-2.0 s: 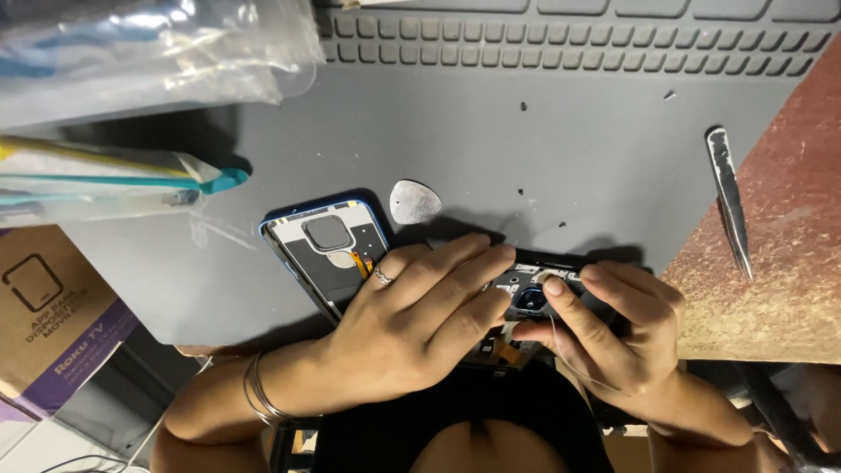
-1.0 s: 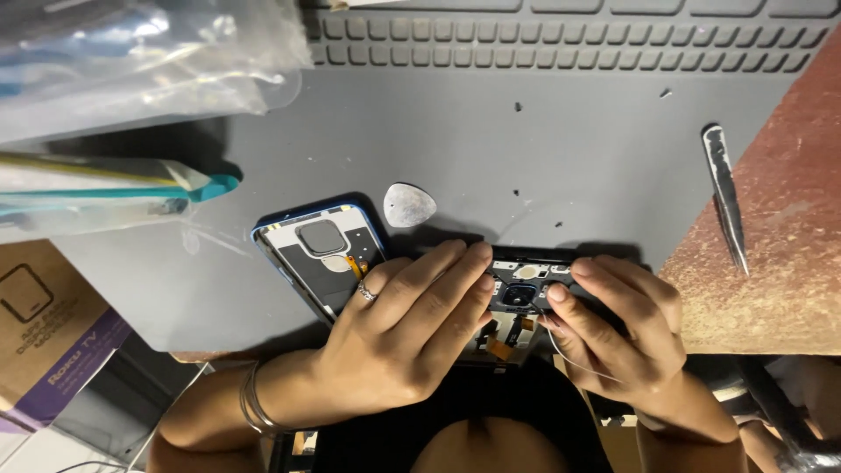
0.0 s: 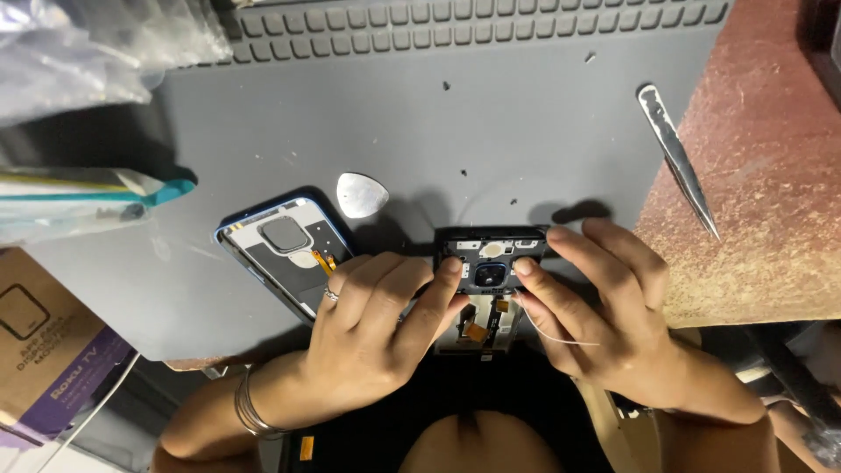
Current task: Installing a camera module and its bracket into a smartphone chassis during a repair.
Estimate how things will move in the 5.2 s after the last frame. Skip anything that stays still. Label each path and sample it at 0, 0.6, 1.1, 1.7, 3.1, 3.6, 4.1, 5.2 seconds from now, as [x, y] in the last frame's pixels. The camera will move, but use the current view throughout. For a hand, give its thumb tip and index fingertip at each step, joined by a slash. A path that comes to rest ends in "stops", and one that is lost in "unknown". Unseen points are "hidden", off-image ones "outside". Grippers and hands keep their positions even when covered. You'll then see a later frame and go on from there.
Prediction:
metal tweezers: [677, 158] [677, 158] [677, 158] [677, 158] [664, 146] outside [802, 25] [773, 39]
left hand: [466, 293]/[451, 264] [488, 326]/[505, 297] [491, 329]/[520, 308] [490, 330]/[513, 302] [486, 321]/[480, 305] [487, 322]/[484, 307] [485, 318]/[479, 303] [493, 316]/[484, 305]
right hand: [525, 294]/[524, 259] [532, 319]/[528, 284] [534, 352]/[545, 315] [518, 334]/[525, 321] [654, 170]/[685, 174] [799, 125]/[820, 91] [768, 60]/[811, 36] [767, 58]/[794, 59]

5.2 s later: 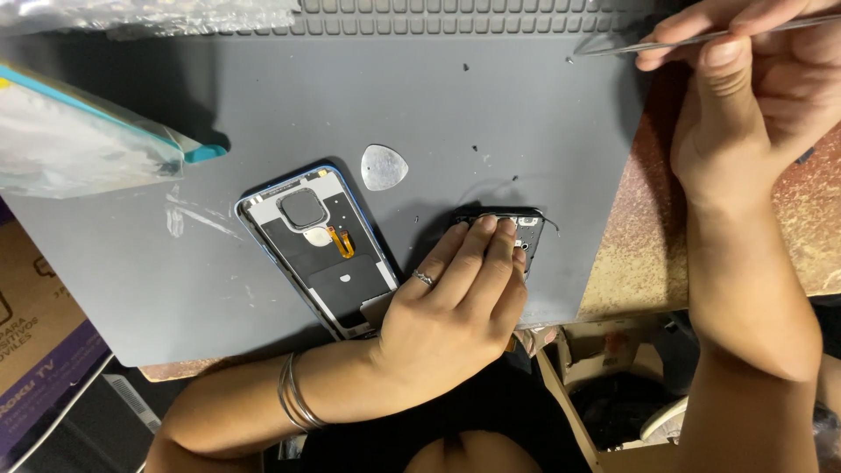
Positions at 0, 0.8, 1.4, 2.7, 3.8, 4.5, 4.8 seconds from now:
metal tweezers: [716, 37] [715, 79] [671, 213] [657, 223] [575, 227] [633, 260] [605, 281]
tiny silver screw: [570, 59] [578, 80] [544, 218] [541, 219] hidden hidden hidden
right hand: [723, 31]/[738, 37] [723, 78]/[739, 77] [647, 220]/[664, 211] [649, 228]/[671, 223] [576, 235]/[600, 234] [636, 279]/[651, 256] [608, 295]/[622, 288]

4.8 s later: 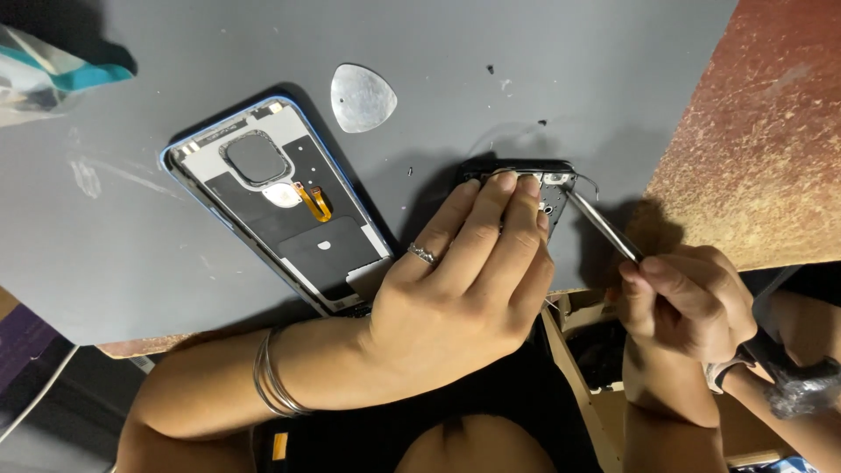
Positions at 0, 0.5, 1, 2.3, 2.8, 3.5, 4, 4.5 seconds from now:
right hand: [633, 270]/[652, 262] [638, 260]/[654, 254] stops

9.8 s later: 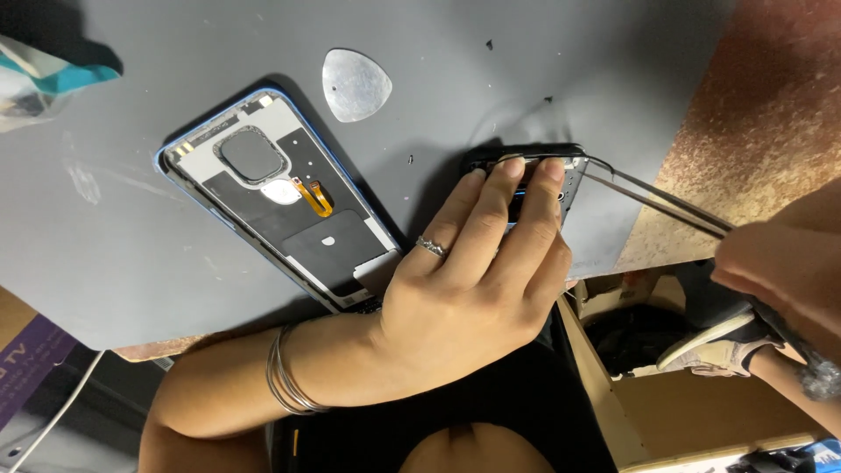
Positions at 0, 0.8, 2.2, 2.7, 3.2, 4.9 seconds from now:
metal tweezers: [696, 218] [697, 226] hidden hidden [686, 203] [707, 198]
left hand: [542, 232]/[535, 231] [545, 234]/[537, 222] [545, 229]/[539, 219] [550, 236]/[537, 233] [548, 231]/[540, 219] [565, 228]/[552, 220]
right hand: [765, 320]/[711, 248] [724, 332]/[689, 261] unknown

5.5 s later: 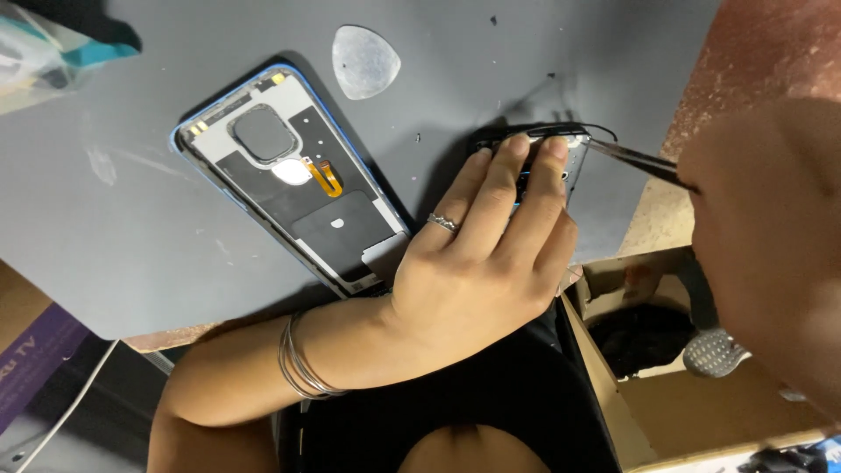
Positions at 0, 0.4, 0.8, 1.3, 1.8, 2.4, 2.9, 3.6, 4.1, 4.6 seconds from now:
metal tweezers: [686, 177] [671, 180] [672, 163] [677, 163] [809, 80] [792, 37] outside stops
tiny dark screw: [418, 137] [418, 137] [418, 137] [418, 137] [418, 137] [418, 137] [418, 137] [462, 148] [499, 157] [472, 139]
left hand: [550, 208]/[542, 207] [552, 207]/[541, 202] [552, 208]/[542, 207] [560, 209]/[554, 196] [570, 243]/[549, 207] [528, 214]/[529, 161] [533, 233]/[536, 181] [537, 233]/[531, 259] [548, 249]/[555, 197] [521, 231]/[516, 174]
right hand: [709, 184]/[703, 168] [671, 176]/[724, 206] [665, 153]/[731, 206] [677, 152]/[719, 222] [831, 130]/[839, 58] [830, 106]/[825, 59] [435, 126]/[445, 94] [408, 138]/[404, 113] [528, 104]/[511, 151] [442, 118]/[462, 128]

